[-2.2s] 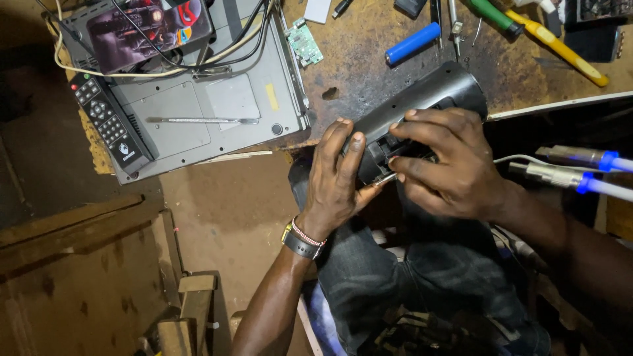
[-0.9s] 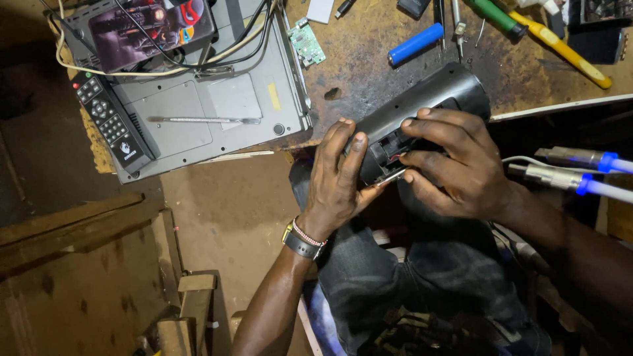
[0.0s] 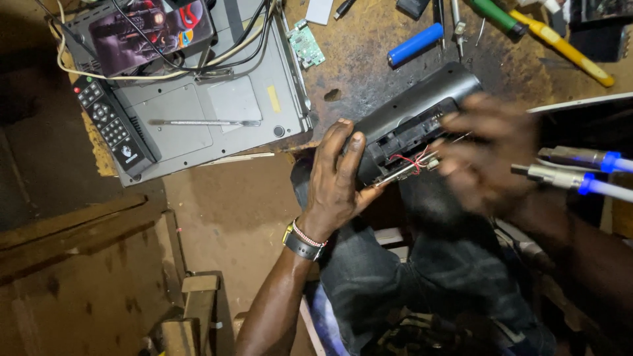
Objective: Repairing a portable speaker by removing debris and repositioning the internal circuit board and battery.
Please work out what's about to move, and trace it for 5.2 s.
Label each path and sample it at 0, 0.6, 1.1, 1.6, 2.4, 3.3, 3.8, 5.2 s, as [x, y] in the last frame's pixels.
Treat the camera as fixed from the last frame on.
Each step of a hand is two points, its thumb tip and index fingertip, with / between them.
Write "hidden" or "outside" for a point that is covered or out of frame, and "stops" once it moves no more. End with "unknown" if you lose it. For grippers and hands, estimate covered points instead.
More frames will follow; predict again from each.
left hand: [388, 171]/[358, 139] [387, 171]/[365, 138] [383, 171]/[367, 141] [371, 170]/[378, 147] [395, 186]/[377, 152] [405, 192]/[384, 165] stops
right hand: [448, 159]/[436, 145] [470, 115]/[476, 75] [480, 111]/[466, 66] [483, 107]/[468, 78] [473, 113]/[477, 62] [427, 146]/[434, 127] [430, 145]/[431, 130] [430, 155]/[427, 128]

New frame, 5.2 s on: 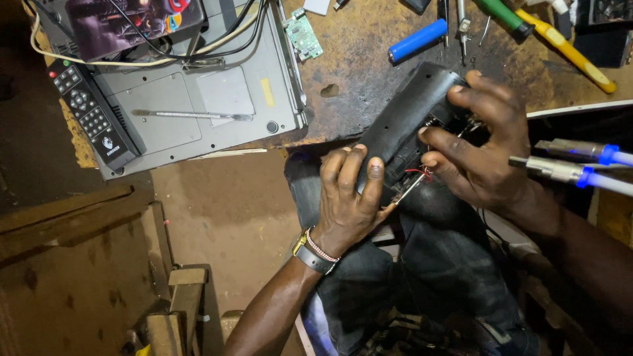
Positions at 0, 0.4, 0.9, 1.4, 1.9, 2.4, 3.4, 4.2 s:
black portable speaker with green circuit board: [410, 130] [410, 129] [409, 130] [408, 127] [402, 129] [397, 129] [395, 118] [392, 117]
left hand: [401, 194]/[376, 164] [404, 190]/[377, 163] [403, 189]/[376, 163] [389, 181]/[356, 140] [374, 180]/[349, 129] [372, 178]/[340, 124] [357, 162]/[357, 149] [372, 172]/[358, 147]
right hand: [429, 159]/[426, 129] [429, 164]/[447, 111] [458, 135]/[451, 120] [471, 119]/[457, 109] [465, 126]/[452, 118] [461, 130]/[452, 115] [454, 125]/[446, 97] [454, 124]/[447, 94]

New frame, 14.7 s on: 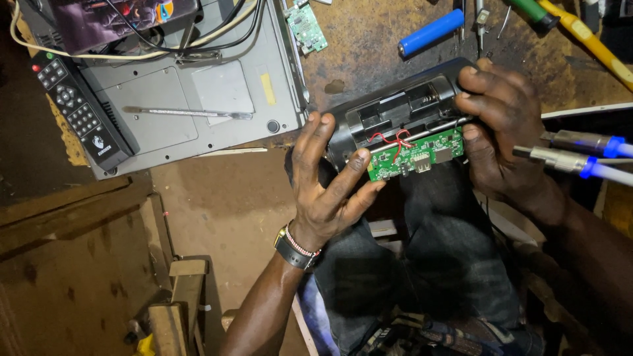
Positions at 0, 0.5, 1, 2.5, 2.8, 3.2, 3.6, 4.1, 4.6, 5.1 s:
black portable speaker with green circuit board: [400, 120] [400, 120] [400, 120] [400, 121] [400, 120] [399, 120] [401, 124] [371, 113] [364, 104] [356, 106]
left hand: [381, 179]/[364, 154] [383, 179]/[365, 153] [383, 179]/[364, 153] [382, 180]/[364, 154] [382, 180]/[364, 154] [381, 180]/[364, 153] [376, 175]/[362, 146] [387, 171]/[330, 142] [372, 162]/[323, 136] [372, 163]/[319, 139]
right hand: [471, 130]/[463, 101] [471, 131]/[463, 100] [472, 131]/[462, 99] [471, 131]/[462, 100] [471, 131]/[462, 101] [471, 132]/[463, 101] [471, 130]/[461, 96] [549, 44]/[543, 48] [463, 105]/[447, 79] [461, 94]/[471, 50]

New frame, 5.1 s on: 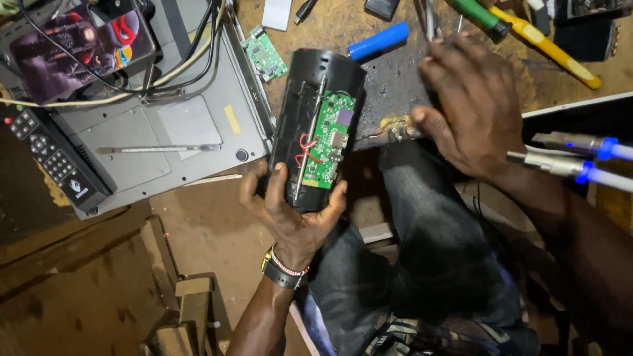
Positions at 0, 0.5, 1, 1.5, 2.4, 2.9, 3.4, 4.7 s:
black portable speaker with green circuit board: [316, 130] [323, 131] [317, 129] [315, 129] [316, 128] [315, 129] [324, 122] [354, 118]
left hand: [341, 182]/[281, 168] [345, 193]/[293, 175] [354, 188]/[296, 174] [354, 188]/[296, 175] [355, 187]/[297, 174] [355, 189]/[297, 175] [358, 187]/[304, 168] [365, 205]/[299, 182]
right hand: [418, 108]/[425, 63] [446, 83]/[451, 43] [486, 46]/[500, 3] [526, 20]/outside [515, 36]/[492, 26] [492, 39]/[506, 26] [446, 92]/[453, 91] [405, 152]/[413, 143]

